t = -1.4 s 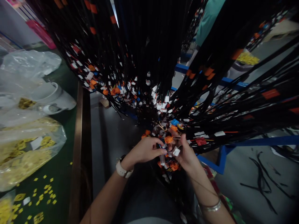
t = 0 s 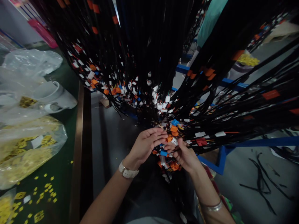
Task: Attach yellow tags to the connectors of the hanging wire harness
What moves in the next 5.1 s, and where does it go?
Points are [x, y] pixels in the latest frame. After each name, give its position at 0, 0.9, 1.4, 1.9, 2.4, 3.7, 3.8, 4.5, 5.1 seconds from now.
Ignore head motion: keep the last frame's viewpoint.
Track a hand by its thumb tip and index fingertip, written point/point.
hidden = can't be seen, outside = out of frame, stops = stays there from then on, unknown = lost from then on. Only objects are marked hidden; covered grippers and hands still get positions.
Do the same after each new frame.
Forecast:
black wire harness with white, blue and orange connectors: [174, 144] [173, 146] [173, 146] [174, 146] [174, 147] [174, 153] [174, 154] [173, 156] [168, 152]
left hand: [160, 133]/[164, 131] [171, 144]/[168, 142] [172, 146]/[170, 144] [171, 145]/[173, 144] [172, 146]/[173, 147] [177, 154]/[179, 150] [177, 154]/[179, 150] [109, 127]/[111, 128] [72, 158]/[73, 162]
right hand: [178, 138]/[168, 142] [176, 142]/[172, 140] [176, 142]/[174, 140] [177, 142]/[175, 140] [177, 144]/[175, 140] [175, 151]/[173, 141] [175, 152]/[174, 142] [163, 157]/[163, 143] [163, 152]/[161, 144]

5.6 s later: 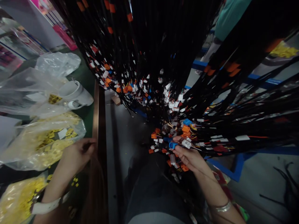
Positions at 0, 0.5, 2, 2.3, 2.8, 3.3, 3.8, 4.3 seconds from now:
black wire harness with white, blue and orange connectors: [180, 146] [183, 143] [182, 146] [183, 150] [181, 151] [181, 151] [188, 181] hidden
left hand: [95, 145]/[98, 142] [174, 139]/[178, 139] [177, 147]/[177, 147] [180, 153]/[187, 145] [177, 154]/[180, 152] [176, 154]/[178, 153] [169, 137]/[169, 138] [167, 139]/[167, 140]
right hand: [176, 146]/[175, 135] [183, 142]/[179, 134] [181, 144]/[179, 145] [181, 148]/[180, 149] [179, 149]/[177, 147] [175, 150]/[175, 149] [178, 190]/[177, 181] [228, 172]/[229, 165]

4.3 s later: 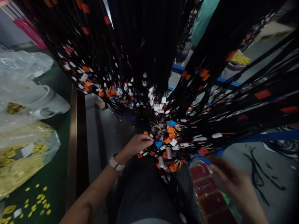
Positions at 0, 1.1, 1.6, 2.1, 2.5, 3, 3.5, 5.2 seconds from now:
black wire harness with white, blue and orange connectors: hidden hidden [206, 171] [206, 171] [235, 178] [259, 181] [229, 166] hidden
bundle of black wire harnesses: [245, 112] [245, 112] [245, 112] [245, 112] [245, 112] outside hidden hidden
left hand: [153, 142]/[154, 142] [173, 133]/[184, 144] [173, 135]/[201, 151] [178, 135]/[205, 148] [187, 149]/[183, 137] [250, 114]/[231, 92] [252, 123]/[238, 127] [254, 134]/[263, 97]

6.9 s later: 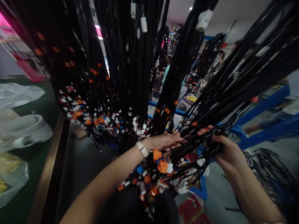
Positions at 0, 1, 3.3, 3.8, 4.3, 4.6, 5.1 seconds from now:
black wire harness with two orange connectors and a blue one: [187, 159] [172, 160] [178, 158] [180, 158] [182, 158] [181, 159] [180, 164]
yellow plastic tag: hidden hidden hidden hidden [62, 152] [138, 150] [156, 159]
left hand: [179, 134]/[187, 144] [159, 124]/[184, 129] [17, 182]/[3, 185] unknown
right hand: [210, 136]/[209, 127] [223, 168]/[190, 151] [197, 149]/[186, 148] unknown

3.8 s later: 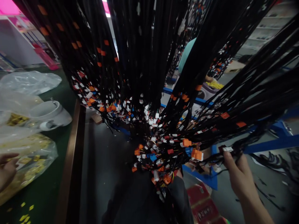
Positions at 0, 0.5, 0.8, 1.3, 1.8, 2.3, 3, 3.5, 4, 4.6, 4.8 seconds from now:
black wire harness with two orange connectors and a blue one: [198, 153] [201, 153] [200, 154] [199, 162] [198, 164] [207, 167] [207, 167] [207, 167] [206, 168] [206, 170] [204, 170]
yellow plastic tag: hidden [76, 138] [151, 142] [172, 153] [176, 161] [189, 158] [196, 157] [198, 156] [199, 158] [198, 158] hidden

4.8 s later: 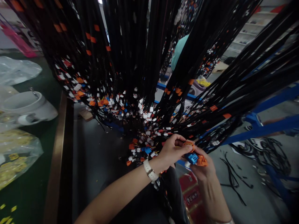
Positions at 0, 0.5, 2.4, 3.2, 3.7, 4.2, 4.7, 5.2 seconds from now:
black wire harness with two orange connectors and a blue one: [195, 156] [193, 156] hidden [192, 149] stops
yellow plastic tag: hidden hidden [172, 147] [186, 149] [188, 151] [189, 151] [187, 150] [186, 150]
left hand: [195, 147]/[188, 142] [191, 147]/[194, 144] [178, 151]/[174, 145] [186, 152]/[191, 144] [184, 152]/[193, 146] [185, 152]/[194, 148] [187, 152]/[195, 155] [189, 155]/[187, 149]

